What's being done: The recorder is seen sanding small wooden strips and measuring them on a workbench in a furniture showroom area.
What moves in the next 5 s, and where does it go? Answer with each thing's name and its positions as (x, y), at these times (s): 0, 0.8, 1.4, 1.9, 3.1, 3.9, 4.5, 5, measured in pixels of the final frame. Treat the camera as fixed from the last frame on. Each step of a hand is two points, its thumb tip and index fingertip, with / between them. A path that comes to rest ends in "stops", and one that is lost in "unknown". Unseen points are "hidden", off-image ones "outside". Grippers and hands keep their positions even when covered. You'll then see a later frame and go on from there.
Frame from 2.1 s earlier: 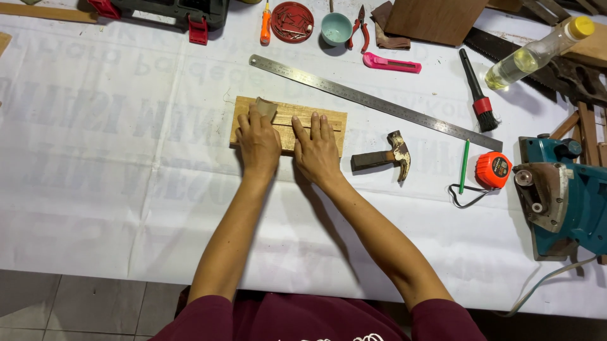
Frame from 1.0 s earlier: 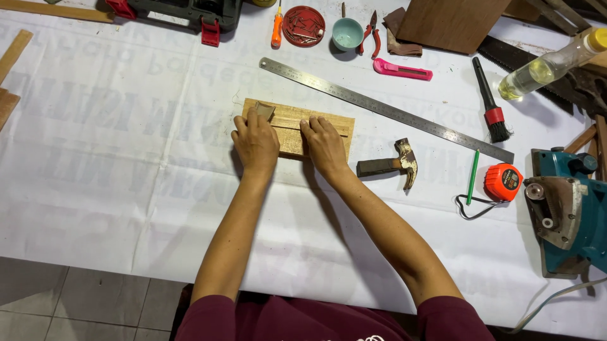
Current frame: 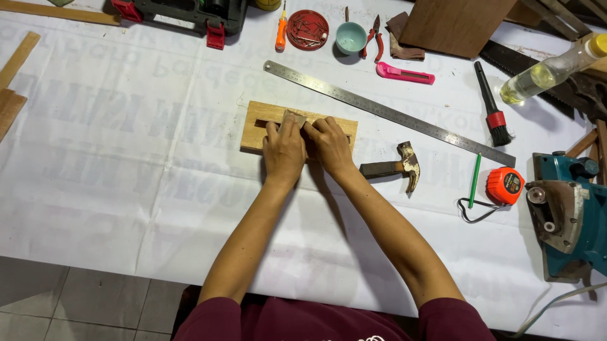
folded brown sandpaper: (294, 120) (281, 120) (275, 117) (275, 119) (319, 120) (316, 121) (340, 126) (341, 123)
left hand: (298, 134)/(296, 125) (286, 133)/(283, 125) (281, 129)/(279, 121) (282, 130)/(281, 123) (298, 128)/(297, 120) (290, 130)/(298, 120) (298, 128)/(298, 123) (298, 124)/(298, 128)
right hand: (313, 136)/(305, 124) (308, 136)/(301, 126) (317, 133)/(315, 125) (315, 135)/(315, 127) (310, 146)/(310, 119) (311, 145)/(311, 123) (329, 148)/(336, 129) (329, 145)/(336, 123)

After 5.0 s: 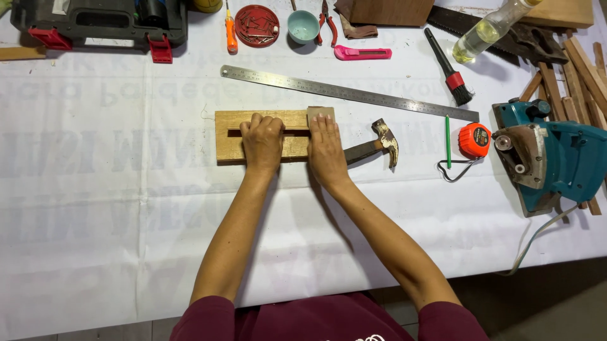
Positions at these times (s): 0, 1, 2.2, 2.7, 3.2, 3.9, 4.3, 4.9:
folded brown sandpaper: (321, 117) (318, 113) (322, 114) (291, 124) (256, 122) stops
left hand: (278, 126)/(279, 130) (283, 127)/(280, 131) (278, 135)/(282, 127) (311, 137)/(290, 127) (272, 135)/(256, 126) (264, 136)/(256, 129) (259, 137)/(254, 131) (266, 137)/(260, 122)
right hand: (314, 140)/(316, 118) (316, 138)/(315, 116) (314, 138)/(316, 116) (296, 175)/(315, 120) (289, 156)/(302, 121) (295, 140)/(293, 119) (298, 130)/(292, 122) (278, 139)/(272, 126)

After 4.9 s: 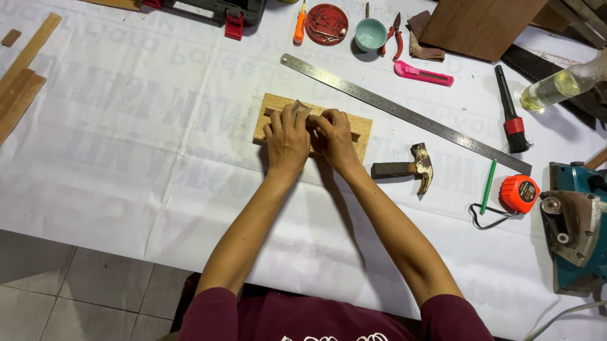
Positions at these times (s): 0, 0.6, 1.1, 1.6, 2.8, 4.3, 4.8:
folded brown sandpaper: (300, 110) (277, 111) (291, 114) (273, 111) (278, 116) (304, 120) (313, 123)
left hand: (302, 128)/(300, 112) (279, 124)/(280, 108) (291, 128)/(289, 118) (274, 125)/(273, 114) (281, 126)/(279, 123) (312, 130)/(306, 119) (295, 125)/(302, 108)
right hand: (312, 133)/(311, 119) (308, 134)/(308, 123) (308, 134)/(308, 123) (312, 135)/(307, 125) (313, 143)/(306, 132) (318, 142)/(325, 121) (297, 156)/(309, 125)

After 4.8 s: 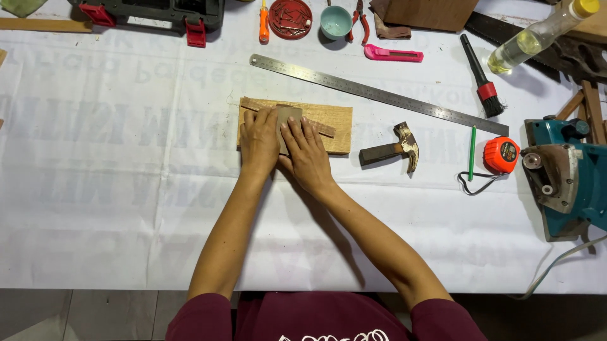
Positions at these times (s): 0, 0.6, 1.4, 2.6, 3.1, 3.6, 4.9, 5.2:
folded brown sandpaper: (288, 121) (298, 118) (305, 123) (305, 122) (320, 118) (290, 127) (246, 121) (269, 124)
left hand: (271, 126)/(275, 108) (284, 126)/(281, 117) (281, 128)/(279, 119) (289, 129)/(284, 130) (272, 136)/(284, 118) (292, 137)/(285, 126) (252, 135)/(247, 136) (270, 139)/(267, 134)
right hand: (278, 157)/(285, 124) (287, 144)/(294, 117) (301, 144)/(302, 123) (298, 143)/(300, 124) (313, 135)/(317, 119) (289, 169)/(298, 121) (281, 184)/(302, 123) (278, 182)/(294, 125)

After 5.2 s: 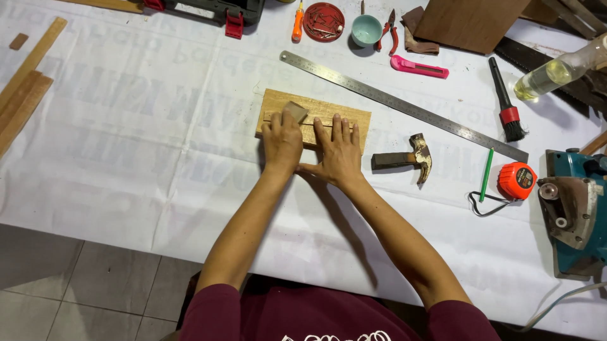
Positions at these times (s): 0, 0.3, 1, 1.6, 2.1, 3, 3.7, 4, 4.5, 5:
folded brown sandpaper: (294, 114) (300, 115) (283, 110) (321, 114) (362, 117) (478, 157) (480, 163) (474, 168) stops
short thin wooden strip: (310, 120) (308, 121) (315, 118) (312, 120) (316, 126) (316, 126) (316, 126) (316, 126) (319, 126) (261, 132)
left hand: (293, 128)/(290, 123) (297, 128)/(295, 121) (283, 125)/(281, 121) (318, 122)/(315, 122) (357, 125)/(359, 111) (473, 160)/(482, 138) (471, 165)/(483, 150) (422, 139)/(437, 121) (320, 132)/(324, 118) (260, 138)/(261, 125)
right hand: (295, 170)/(318, 117) (296, 166)/(315, 117) (299, 167)/(322, 115) (315, 158)/(333, 118) (351, 163)/(367, 124) (454, 190)/(498, 165) (462, 186)/(488, 161) (425, 152)/(439, 127) (338, 138)/(336, 123) (286, 139)/(271, 126)

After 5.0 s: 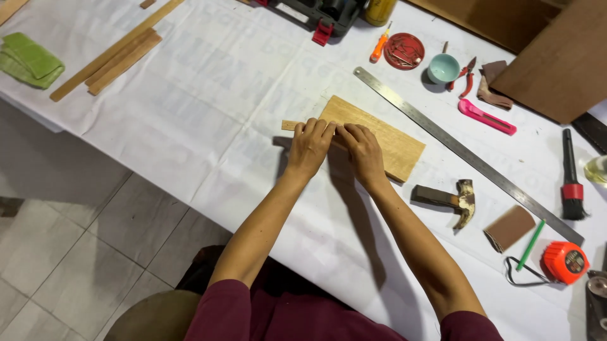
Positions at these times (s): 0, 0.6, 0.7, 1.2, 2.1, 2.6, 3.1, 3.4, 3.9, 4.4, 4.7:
short thin wooden strip: (327, 130) (220, 113) (198, 103) (165, 80) (158, 77) (149, 75) stops
long light wooden strip: (121, 45) (121, 45) (121, 45) (121, 45) (121, 45) (121, 45) (121, 45) (137, 52) (139, 51) (134, 42) (149, 39)
left hand: (326, 134)/(331, 122) (217, 120)/(220, 104) (198, 110)/(198, 94) (168, 91)/(165, 76) (172, 95)/(168, 82) (166, 81)/(160, 74) (149, 69)/(144, 55) (146, 68)/(141, 57) (151, 70)/(148, 68) (146, 62)/(140, 54) (161, 59)/(157, 51)
right hand: (350, 142)/(340, 125) (244, 114)/(223, 102) (219, 105)/(200, 90) (179, 84)/(162, 64) (182, 88)/(162, 65) (177, 83)/(158, 59) (162, 65)/(147, 48) (160, 63)/(139, 47) (161, 58)/(148, 51) (159, 49)/(144, 42) (172, 46)/(155, 37)

